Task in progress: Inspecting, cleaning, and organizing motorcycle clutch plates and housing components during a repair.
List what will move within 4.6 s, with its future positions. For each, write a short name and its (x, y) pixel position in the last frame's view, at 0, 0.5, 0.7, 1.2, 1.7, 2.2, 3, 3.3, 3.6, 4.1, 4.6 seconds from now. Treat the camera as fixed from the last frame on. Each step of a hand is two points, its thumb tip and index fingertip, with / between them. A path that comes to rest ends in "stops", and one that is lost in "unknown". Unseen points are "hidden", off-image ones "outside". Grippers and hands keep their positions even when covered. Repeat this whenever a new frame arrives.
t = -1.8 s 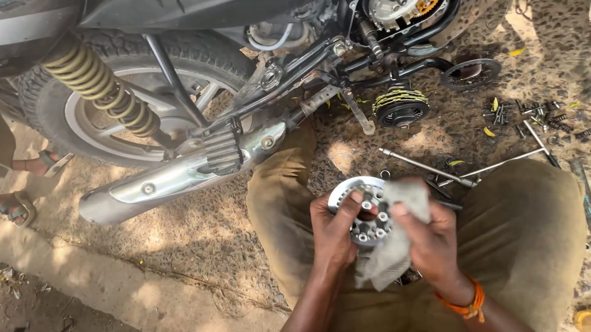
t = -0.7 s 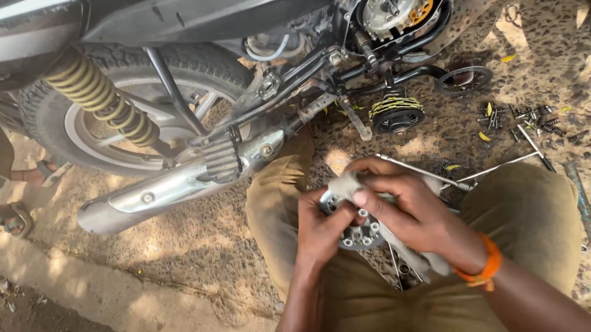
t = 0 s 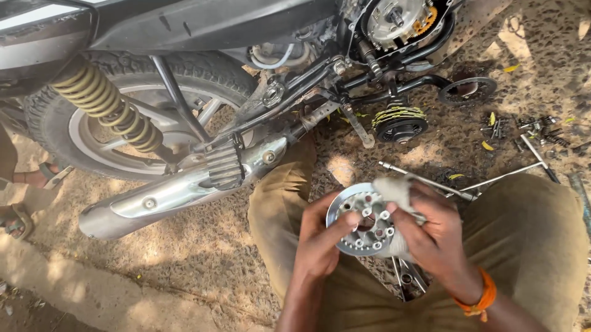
round clutch pressure plate with posts: (364, 220) (354, 197) (350, 197) (354, 184) (336, 195) (324, 191) (337, 200) (325, 201) (341, 200) (355, 240) (332, 223)
grey cloth rag: (396, 207) (385, 230) (383, 222) (378, 254) (384, 193) (355, 229) (367, 231) (389, 216) (363, 199) (389, 243) (423, 204)
left hand: (347, 209)/(351, 192) (315, 188)/(344, 191) (313, 198)/(344, 197) (309, 185)/(337, 173) (298, 190)/(340, 160) (288, 188)/(309, 151) (297, 183)/(337, 158) (311, 194)/(322, 164) (336, 211)/(339, 181) (356, 250)/(344, 201) (310, 226)/(332, 186)
right hand: (390, 205)/(390, 189) (366, 257)/(376, 215) (388, 214)/(378, 187) (383, 231)/(378, 220) (377, 200)/(379, 182) (352, 252)/(357, 236) (371, 242)/(374, 239) (400, 224)/(394, 205) (352, 233)/(351, 203) (379, 198)/(385, 188) (447, 216)/(439, 207)

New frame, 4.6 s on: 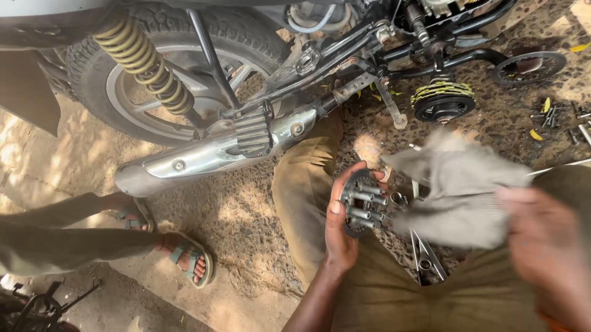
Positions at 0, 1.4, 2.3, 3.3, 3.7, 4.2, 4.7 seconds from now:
round clutch pressure plate with posts: (361, 202) (386, 185) (402, 199) (398, 200) (398, 198) (260, 164) (235, 140)
grey cloth rag: (457, 192) (466, 195) (449, 230) (489, 172) (413, 220) (375, 263) (364, 276)
left hand: (339, 202)/(362, 164) (376, 186)/(398, 155) (403, 215)/(387, 164) (378, 183)/(392, 188) (366, 175)/(388, 186) (237, 152)/(256, 157) (221, 141)/(219, 130)
right hand: (484, 206)/(474, 196) (450, 207)/(465, 199) (431, 174)/(428, 176) (456, 145)/(467, 144) (430, 186)/(411, 178) (365, 253)/(356, 244) (347, 315)/(346, 307)

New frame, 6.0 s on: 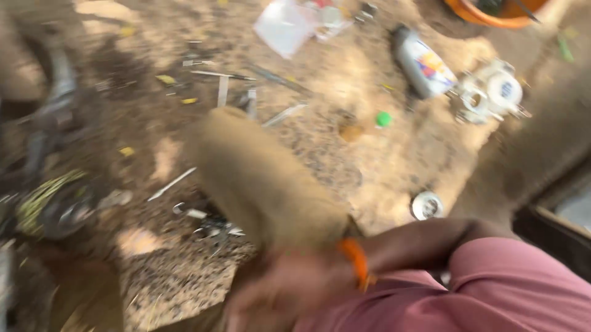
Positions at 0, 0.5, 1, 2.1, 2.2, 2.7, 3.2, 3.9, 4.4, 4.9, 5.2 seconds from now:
grey cloth rag: hidden hidden outside outside outside (250, 258) outside outside (167, 321) outside (179, 280)
splined metal clutch hub: (427, 207) (427, 207) (396, 191) outside outside outside outside outside outside outside outside
right hand: (258, 313)/(236, 312) (449, 137)/(448, 137) (392, 213)/(397, 166) outside outside (255, 247)/(239, 241) outside outside outside outside (175, 320)/(159, 310)

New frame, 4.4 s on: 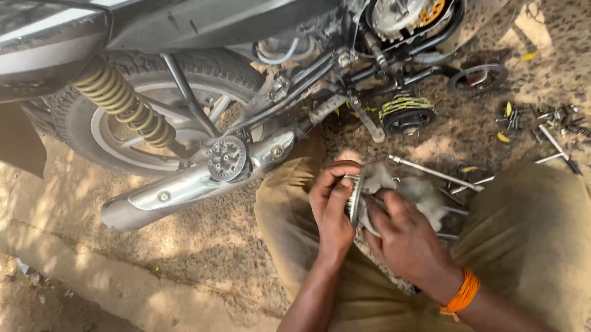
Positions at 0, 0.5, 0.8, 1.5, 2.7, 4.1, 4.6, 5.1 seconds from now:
grey cloth rag: (402, 196) (385, 229) (450, 193) (389, 192) (379, 256) (385, 187) (389, 217) (401, 233)
splined metal clutch hub: (356, 197) (367, 185) (359, 187) (372, 176) (348, 181) (373, 212) (379, 173) (366, 171)
left hand: (347, 180)/(358, 168) (360, 177)/(373, 165) (347, 176)/(365, 165) (347, 172)/(359, 155) (320, 168)/(337, 164) (353, 189)/(364, 188) (371, 192)/(374, 176) (359, 186)/(353, 169)
right hand: (371, 228)/(369, 194) (371, 227)/(375, 199) (404, 202)/(404, 185) (389, 204)/(388, 180) (385, 261)/(387, 245) (381, 212)/(368, 182) (407, 199)/(396, 170) (377, 237)/(385, 206)

